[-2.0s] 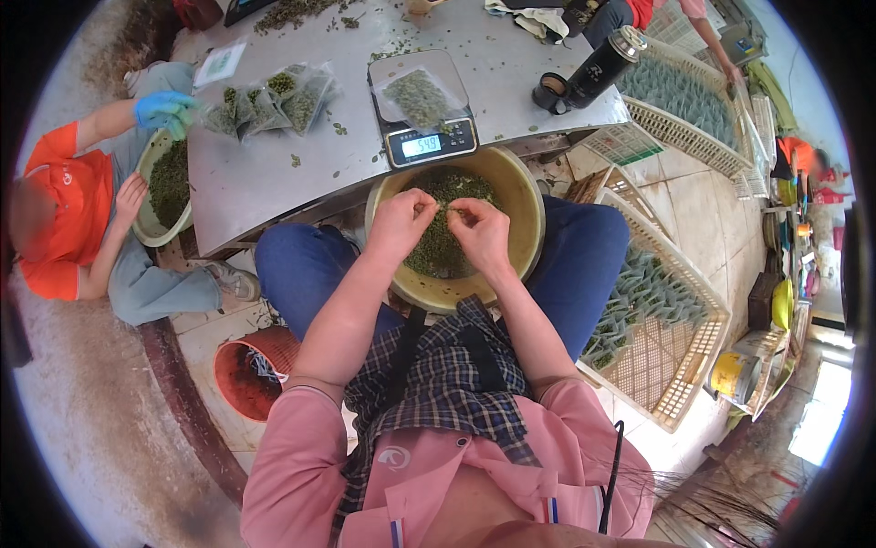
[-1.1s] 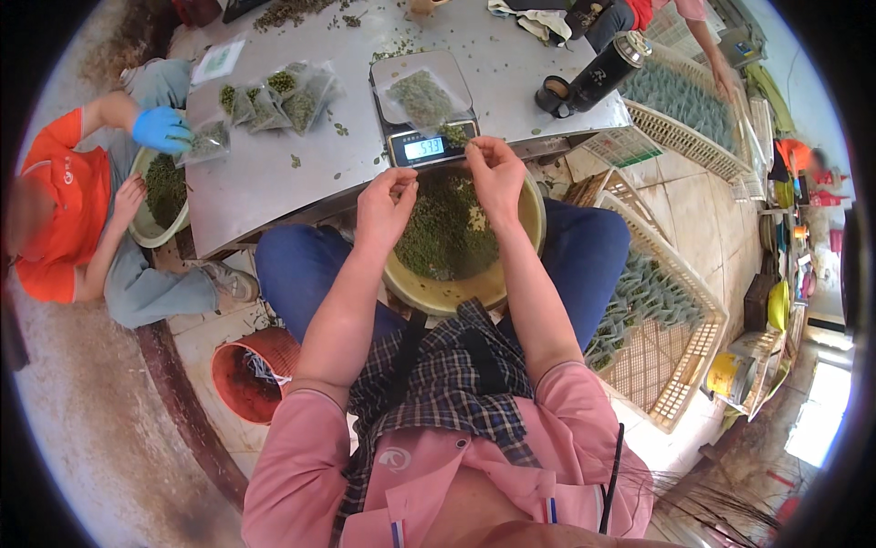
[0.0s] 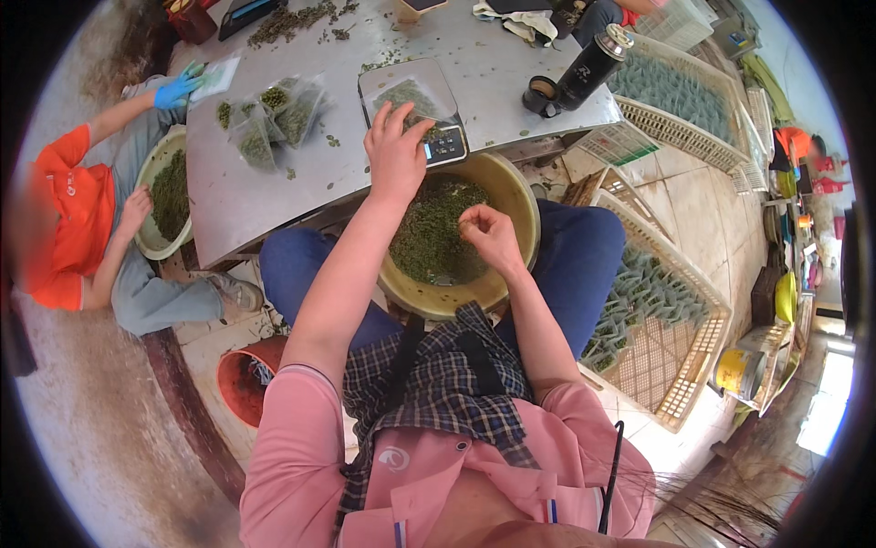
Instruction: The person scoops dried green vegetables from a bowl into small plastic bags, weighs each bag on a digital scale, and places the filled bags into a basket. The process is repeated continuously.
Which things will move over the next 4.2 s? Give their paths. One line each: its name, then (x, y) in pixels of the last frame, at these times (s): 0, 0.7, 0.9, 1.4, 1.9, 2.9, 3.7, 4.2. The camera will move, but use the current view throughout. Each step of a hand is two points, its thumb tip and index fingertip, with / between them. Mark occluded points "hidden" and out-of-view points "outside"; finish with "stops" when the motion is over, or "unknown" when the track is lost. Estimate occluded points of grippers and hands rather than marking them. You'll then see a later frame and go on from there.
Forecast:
left hand: (418, 141)/(428, 126) (412, 209)/(412, 194) (409, 206)/(410, 192) (425, 145)/(432, 134) (423, 137)/(427, 124) (372, 186)/(373, 172) stops
right hand: (463, 224)/(462, 222) (465, 208)/(463, 191) (460, 185)/(458, 170) (438, 145)/(443, 131) (457, 189)/(461, 176) (448, 140)/(453, 131) (459, 184)/(461, 164) (418, 260)/(422, 255)

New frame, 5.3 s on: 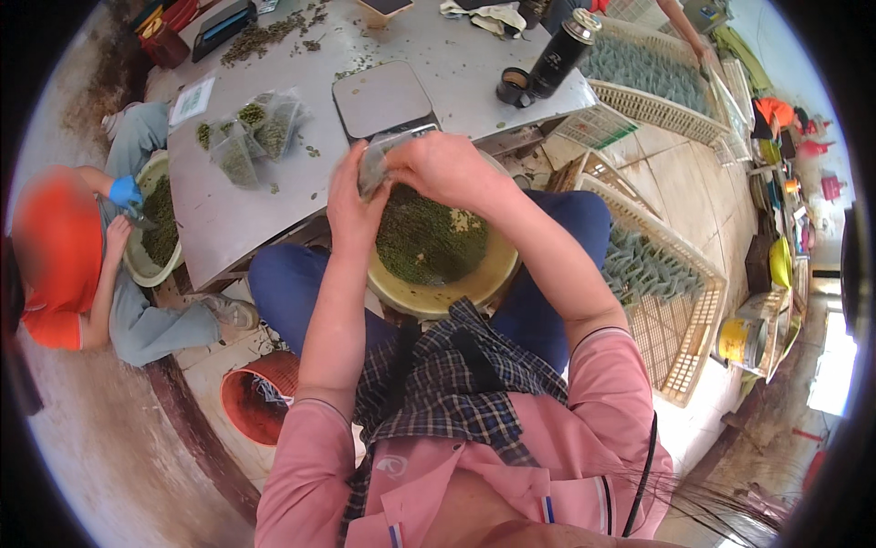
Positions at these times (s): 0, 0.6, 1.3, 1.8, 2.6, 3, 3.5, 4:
small plastic bag of green vegetables: (381, 156) (459, 214) (678, 316) hidden hidden hidden hidden hidden
small plastic bag of green vegetables: (235, 159) (235, 159) (235, 159) (235, 159) (297, 105) (384, 108) stops
left hand: (380, 175)/(363, 144) (454, 227)/(446, 194) (438, 228)/(442, 216) (420, 228)/(421, 216) (289, 98)/(296, 90) (361, 125)/(368, 100) (362, 181)/(367, 169) (397, 200)/(393, 182)
right hand: (402, 176)/(393, 163) (500, 226)/(513, 197) (675, 317)/(673, 324) (674, 288)/(671, 289) (570, 206)/(570, 192) (428, 264)/(429, 261) (398, 270)/(398, 262) (421, 193)/(423, 172)

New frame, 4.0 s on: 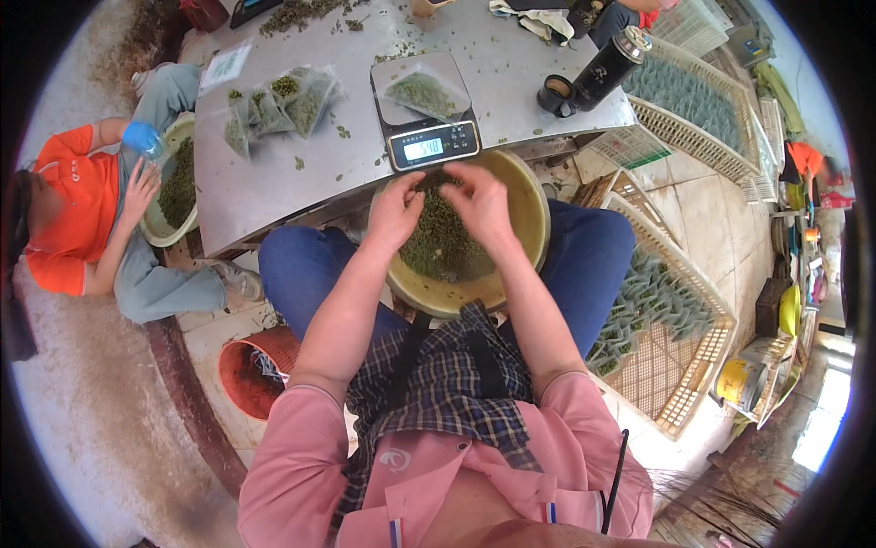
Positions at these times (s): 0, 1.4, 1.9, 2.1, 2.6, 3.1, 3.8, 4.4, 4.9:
small plastic bag of green vegetables: (423, 93) (423, 93) (423, 93) (423, 93) (423, 96) (421, 90) (420, 94) (427, 196) (509, 247)
left hand: (420, 193)/(419, 174) (414, 182)/(419, 171) (394, 171)/(397, 159) (386, 169)/(389, 157) (410, 153)/(405, 128) (440, 116)/(447, 103) (411, 148)/(394, 98) (443, 214)/(434, 190) (505, 263)/(519, 223)
right hand: (446, 189)/(451, 168) (461, 150)/(462, 131) (496, 155)/(498, 140) (487, 147)/(487, 127) (457, 113)/(456, 101) (452, 112)/(458, 112) (456, 140)/(455, 124) (440, 225)/(449, 205) (541, 265)/(555, 235)

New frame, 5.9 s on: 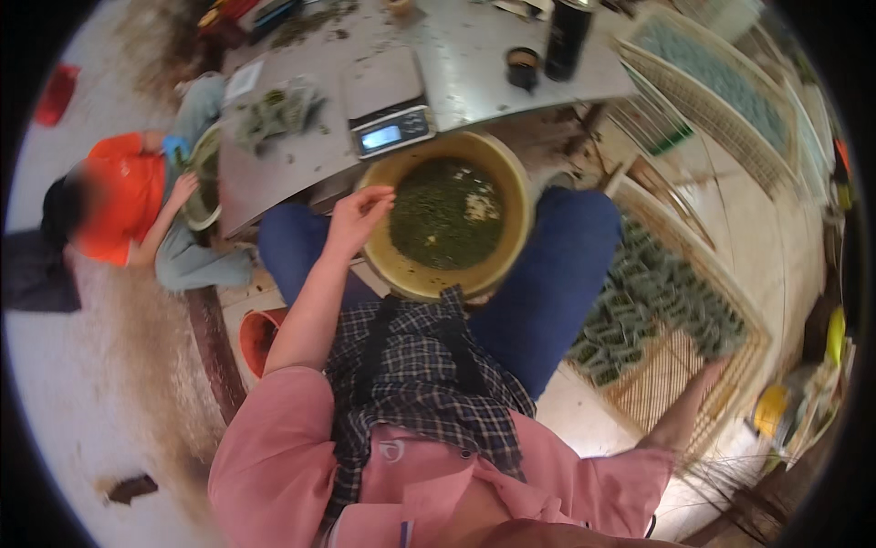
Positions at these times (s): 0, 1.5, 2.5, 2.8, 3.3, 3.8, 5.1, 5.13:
small plastic bag of green vegetables: (252, 130) (252, 130) (382, 97) (376, 99) (376, 99) (376, 99) (371, 106) (365, 115)
left hand: (385, 198)/(387, 188) (342, 159)/(343, 145) (365, 167)/(370, 161) (358, 167)/(364, 160) (362, 167)/(367, 160) (363, 170)/(369, 163) (360, 166)/(330, 138) (364, 165)/(328, 135)
right hand: (718, 385)/(724, 365) (420, 262)/(427, 259) (415, 109)/(417, 103) (437, 232)/(437, 229) (411, 239)/(414, 237) (420, 114)/(426, 106) (376, 124)/(376, 120) (373, 128)/(372, 123)

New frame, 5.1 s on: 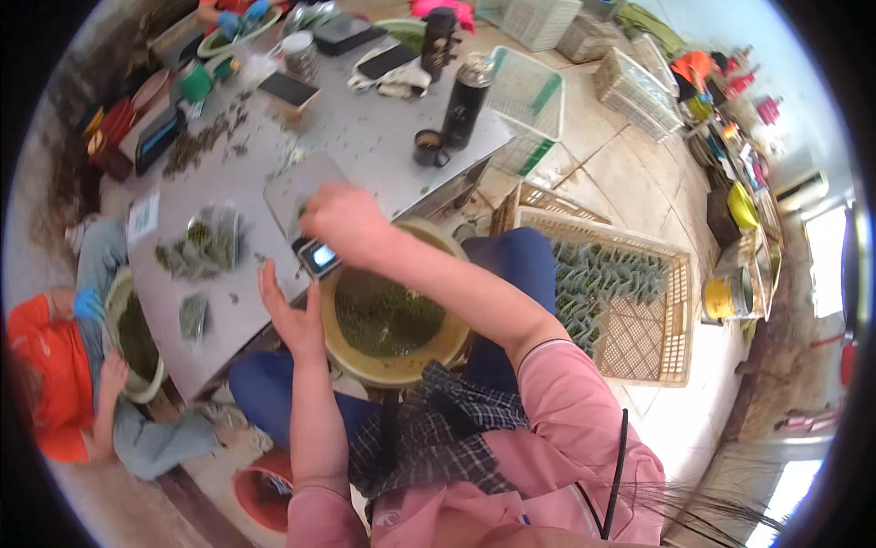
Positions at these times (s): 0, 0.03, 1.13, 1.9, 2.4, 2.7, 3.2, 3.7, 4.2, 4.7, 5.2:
small plastic bag of green vegetables: (309, 219) (308, 231) (655, 291) (649, 286) (647, 285) hidden hidden hidden hidden hidden hidden
small plastic bag of green vegetables: (194, 316) (194, 316) (194, 316) (194, 316) (194, 316) (194, 316) (194, 316) (180, 289) (291, 211) stops
left hand: (314, 284)/(274, 264) (317, 281)/(273, 261) (416, 288)/(418, 268) (379, 317)/(377, 307) (377, 323)/(375, 313) (371, 319)/(368, 308) (156, 318)/(141, 326) (164, 282)/(161, 284) (261, 228)/(242, 219) (257, 278)/(251, 268) (267, 278)/(263, 269)
right hand: (326, 236)/(324, 232) (326, 240)/(323, 236) (658, 307)/(657, 309) (655, 296)/(653, 295) (661, 296)/(655, 299) (652, 301)/(663, 299) (621, 263)/(613, 251) (404, 317)/(399, 313) (379, 350)/(374, 346) (358, 360)/(361, 355) (392, 325)/(385, 321)

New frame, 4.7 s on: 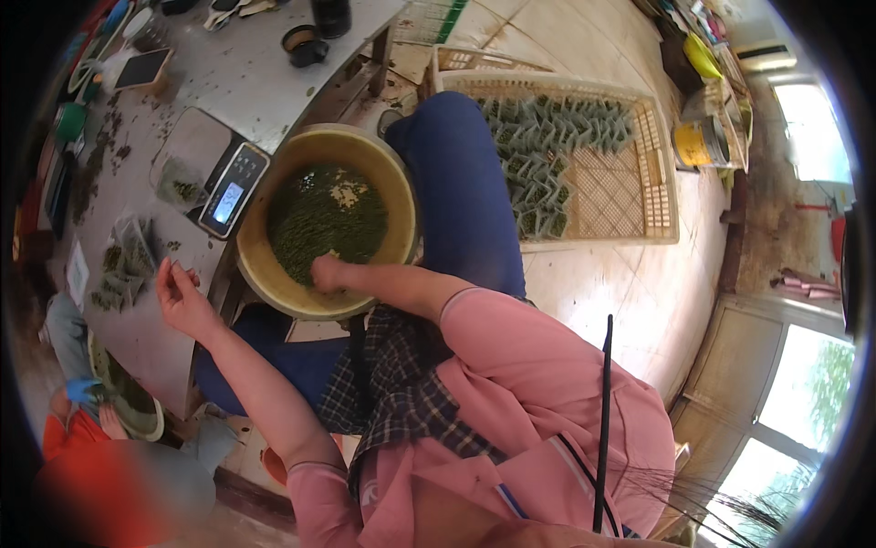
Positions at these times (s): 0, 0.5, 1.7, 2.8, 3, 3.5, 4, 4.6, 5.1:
small plastic bag of green vegetables: (179, 184) (179, 184) (179, 184) (177, 183) (177, 181) (177, 182) (177, 182) (175, 166) (271, 266)
left hand: (177, 264)/(169, 256) (184, 259)/(179, 251) (221, 235)/(221, 222) (237, 238)/(238, 234) (237, 240)/(237, 235) (243, 237)/(246, 233) (260, 246)/(255, 230) (219, 242)/(186, 233) (291, 260)/(271, 246)
right hand: (321, 288)/(324, 281) (334, 243)/(327, 241) (266, 224)/(266, 216) (204, 179)/(203, 168) (205, 174)/(197, 166) (258, 246)/(250, 228) (268, 241)/(264, 230) (201, 187)/(194, 183) (284, 277)/(280, 257)

